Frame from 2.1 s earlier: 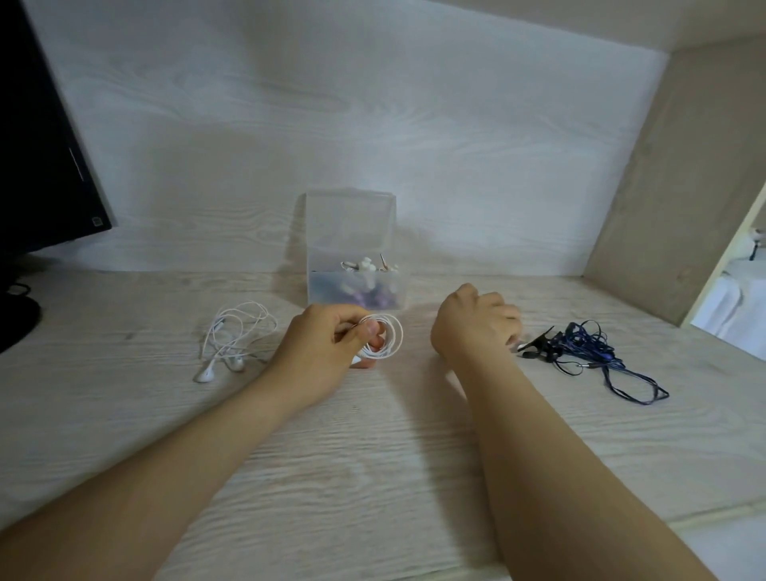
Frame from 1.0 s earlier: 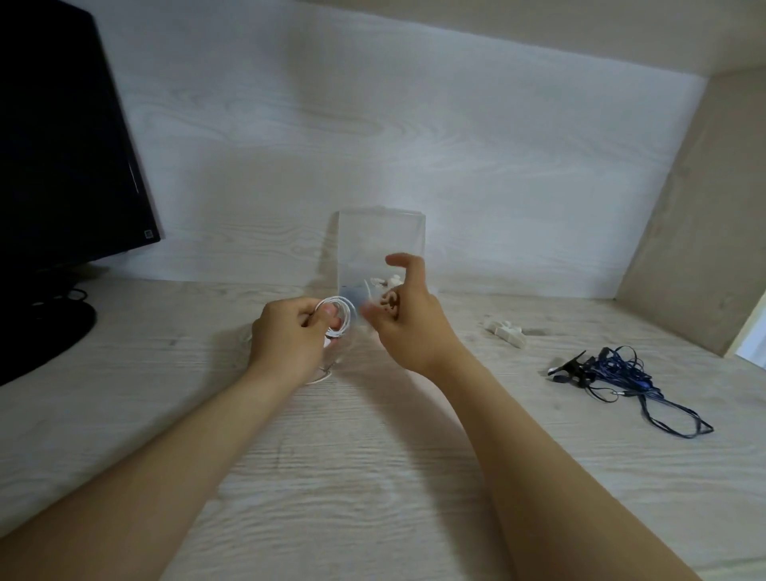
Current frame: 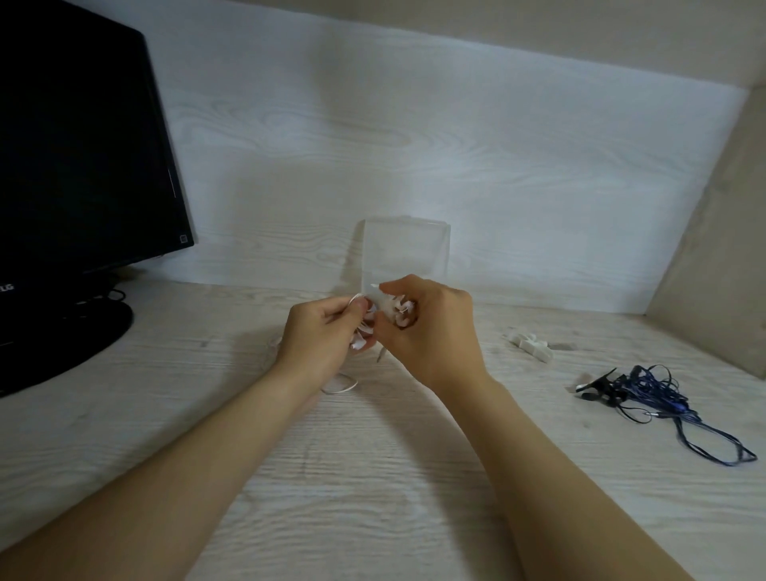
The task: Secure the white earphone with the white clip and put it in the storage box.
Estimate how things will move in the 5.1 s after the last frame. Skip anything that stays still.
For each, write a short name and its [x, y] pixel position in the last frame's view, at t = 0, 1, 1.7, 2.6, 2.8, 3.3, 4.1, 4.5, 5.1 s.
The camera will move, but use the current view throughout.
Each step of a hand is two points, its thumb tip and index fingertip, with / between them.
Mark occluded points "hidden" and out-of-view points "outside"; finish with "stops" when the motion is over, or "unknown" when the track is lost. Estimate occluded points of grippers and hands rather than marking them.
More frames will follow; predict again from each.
coiled white earphone: [364, 321] [364, 324] [372, 307] [358, 309] [353, 311] [351, 323] [369, 318] [386, 287] [388, 291]
white clip: [399, 308] [381, 308] [365, 298] [358, 290] [353, 290] [351, 295] [360, 306] [375, 267] [382, 275]
left hand: [360, 303]/[377, 307] [357, 296]/[377, 300] [366, 295]/[379, 281] [351, 286]/[358, 285] [354, 288]/[360, 289] [360, 291]/[363, 303] [369, 308]/[377, 317] [377, 262]/[390, 261] [399, 285]/[386, 270]
right hand: [375, 313]/[381, 288] [380, 313]/[363, 290] [385, 314]/[379, 284] [370, 322]/[392, 309] [358, 336]/[365, 329] [354, 344]/[358, 321] [369, 326]/[386, 344] [436, 313]/[445, 331] [447, 312]/[453, 329]

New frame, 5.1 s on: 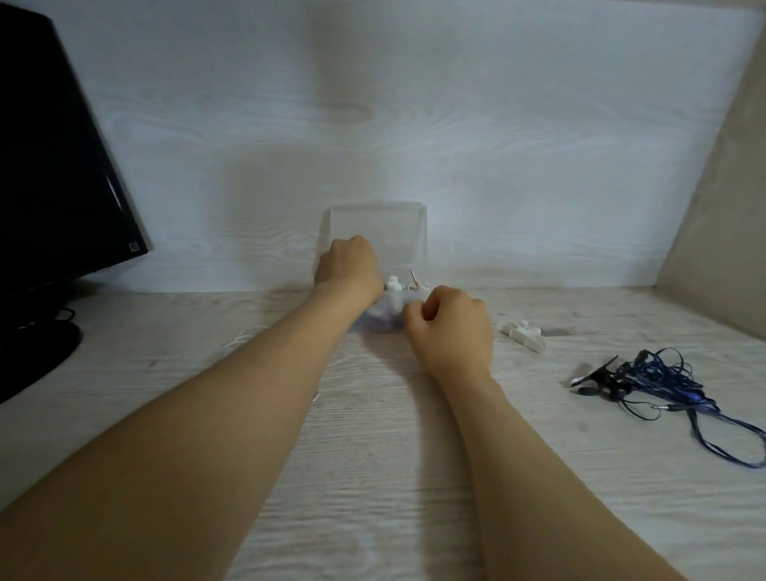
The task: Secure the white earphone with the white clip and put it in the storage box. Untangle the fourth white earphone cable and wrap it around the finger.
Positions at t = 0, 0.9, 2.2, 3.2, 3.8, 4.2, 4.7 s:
white clip: [340, 271] [356, 282] stops
loose white earphone: [239, 343] [239, 343] [221, 335] [222, 355] [232, 344] [241, 338] [238, 350]
left hand: [370, 277]/[356, 262] [280, 308]/[302, 313] [288, 310]/[299, 308] [298, 311]/[306, 317] [278, 293]/[292, 309] [232, 302]/[247, 299] [213, 311]/[209, 317]
right hand: [422, 305]/[429, 323] [313, 327]/[331, 338] [305, 306]/[294, 312] [311, 291]/[311, 307] [315, 307]/[314, 297] [386, 310]/[381, 282] [425, 324]/[434, 287]

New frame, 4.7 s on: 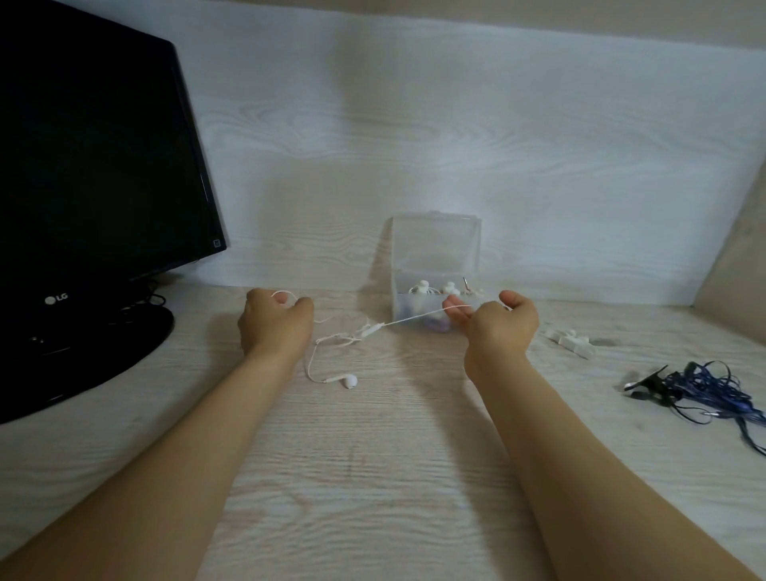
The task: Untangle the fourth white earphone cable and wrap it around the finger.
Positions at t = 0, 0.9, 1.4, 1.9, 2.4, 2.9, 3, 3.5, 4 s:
loose white earphone: [363, 332] [350, 357] [353, 332] [396, 327] [373, 329] [364, 349] [352, 354] [350, 350] [376, 334]
left hand: [298, 303]/[292, 309] [332, 336]/[329, 323] [301, 290]/[319, 298] [358, 310]/[314, 316] [289, 323]/[289, 319] [307, 315]/[307, 298] [310, 310]/[308, 298] [326, 322]/[358, 296] [308, 271]/[311, 299]
right hand: [489, 326]/[499, 293] [411, 343]/[406, 345] [389, 303]/[386, 316] [481, 263]/[475, 266] [476, 260]/[468, 265] [415, 313]/[396, 325] [409, 324]/[396, 339] [367, 347]/[356, 332] [410, 316]/[399, 310]

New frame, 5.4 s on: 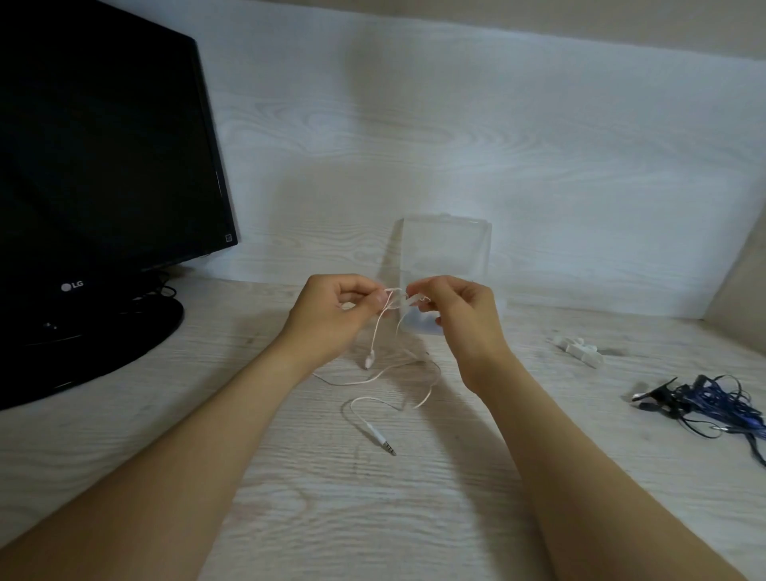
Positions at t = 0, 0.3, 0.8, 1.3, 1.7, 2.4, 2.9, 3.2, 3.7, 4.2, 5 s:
loose white earphone: [388, 335] [390, 329] [389, 326] [380, 328] [386, 331] [395, 331] [397, 334] [386, 358] [386, 356] [379, 355] [380, 337]
left hand: [383, 295]/[389, 296] [383, 293]/[385, 294] [379, 291]/[381, 289] [379, 295]/[381, 289] [391, 306]/[382, 296] [395, 328]/[385, 310] [404, 322]/[381, 297] [383, 292]/[385, 304] [385, 290]/[389, 311] [377, 305]/[383, 314] [350, 280]/[353, 303]
right hand: [428, 291]/[409, 296] [400, 308]/[400, 300] [407, 307]/[402, 293] [394, 304]/[393, 303] [393, 301]/[395, 312] [442, 278]/[430, 270] [433, 300]/[414, 296] [391, 296]/[388, 303] [394, 299]/[391, 308] [400, 303]/[395, 309] [429, 292]/[424, 323]

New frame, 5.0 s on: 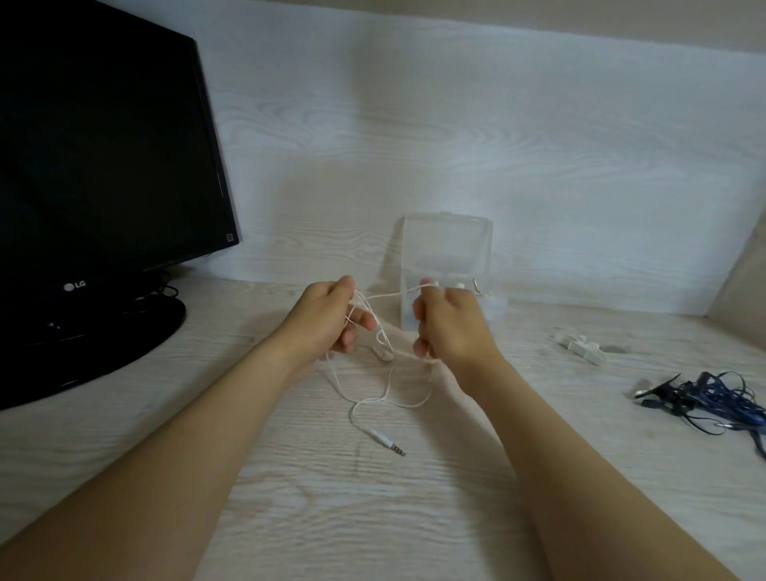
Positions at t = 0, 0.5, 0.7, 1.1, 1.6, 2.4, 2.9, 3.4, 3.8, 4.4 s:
loose white earphone: [381, 335] [382, 301] [381, 309] [369, 333] [377, 322] [364, 328] [373, 305] [368, 315] [360, 323] [362, 334]
left hand: [351, 278]/[354, 301] [325, 258]/[338, 283] [323, 258]/[330, 282] [363, 267]/[352, 295] [354, 279]/[356, 310] [332, 265]/[337, 298] [357, 252]/[360, 279] [328, 253]/[336, 277] [319, 250]/[326, 271] [321, 252]/[328, 276]
right hand: [429, 290]/[425, 320] [468, 295]/[521, 227] [452, 323]/[482, 270] [429, 288]/[437, 293] [473, 266]/[462, 259] [468, 268]/[476, 264] [397, 319]/[397, 308] [397, 321]/[390, 331] [382, 333]/[394, 337] [431, 298]/[422, 313]

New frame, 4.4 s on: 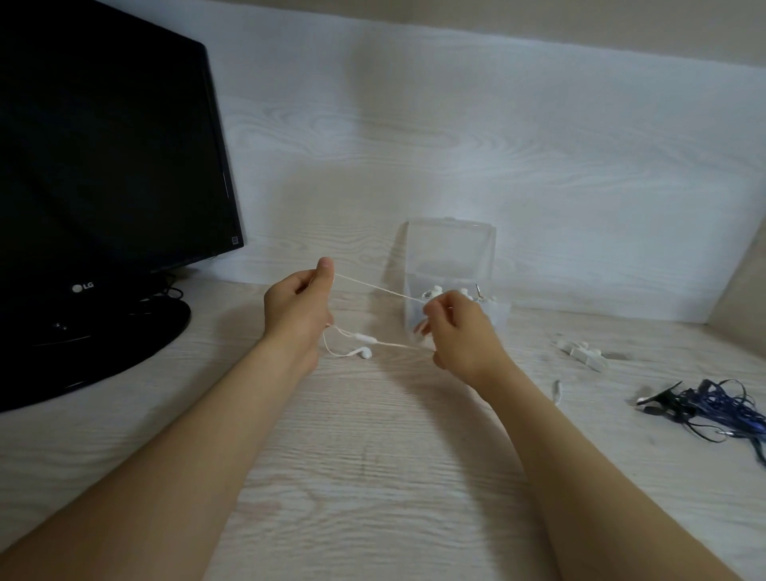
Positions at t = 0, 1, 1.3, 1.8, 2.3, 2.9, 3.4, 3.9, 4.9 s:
loose white earphone: [367, 338] [380, 296] [378, 292] [391, 304] [417, 302] [397, 298] [417, 292] [412, 292] [375, 288]
left hand: [328, 256]/[334, 280] [321, 275]/[301, 269] [308, 294]/[322, 287] [354, 271]/[349, 313] [387, 281]/[390, 315] [389, 287]/[382, 320] [389, 298]/[394, 322] [384, 292]/[393, 307] [348, 306]/[385, 292]
right hand: [436, 303]/[427, 318] [453, 281]/[438, 315] [460, 257]/[440, 299] [432, 264]/[425, 312] [476, 322]/[478, 330] [410, 303]/[415, 330] [490, 278]/[475, 272] [464, 309]/[455, 316] [409, 298]/[401, 315]

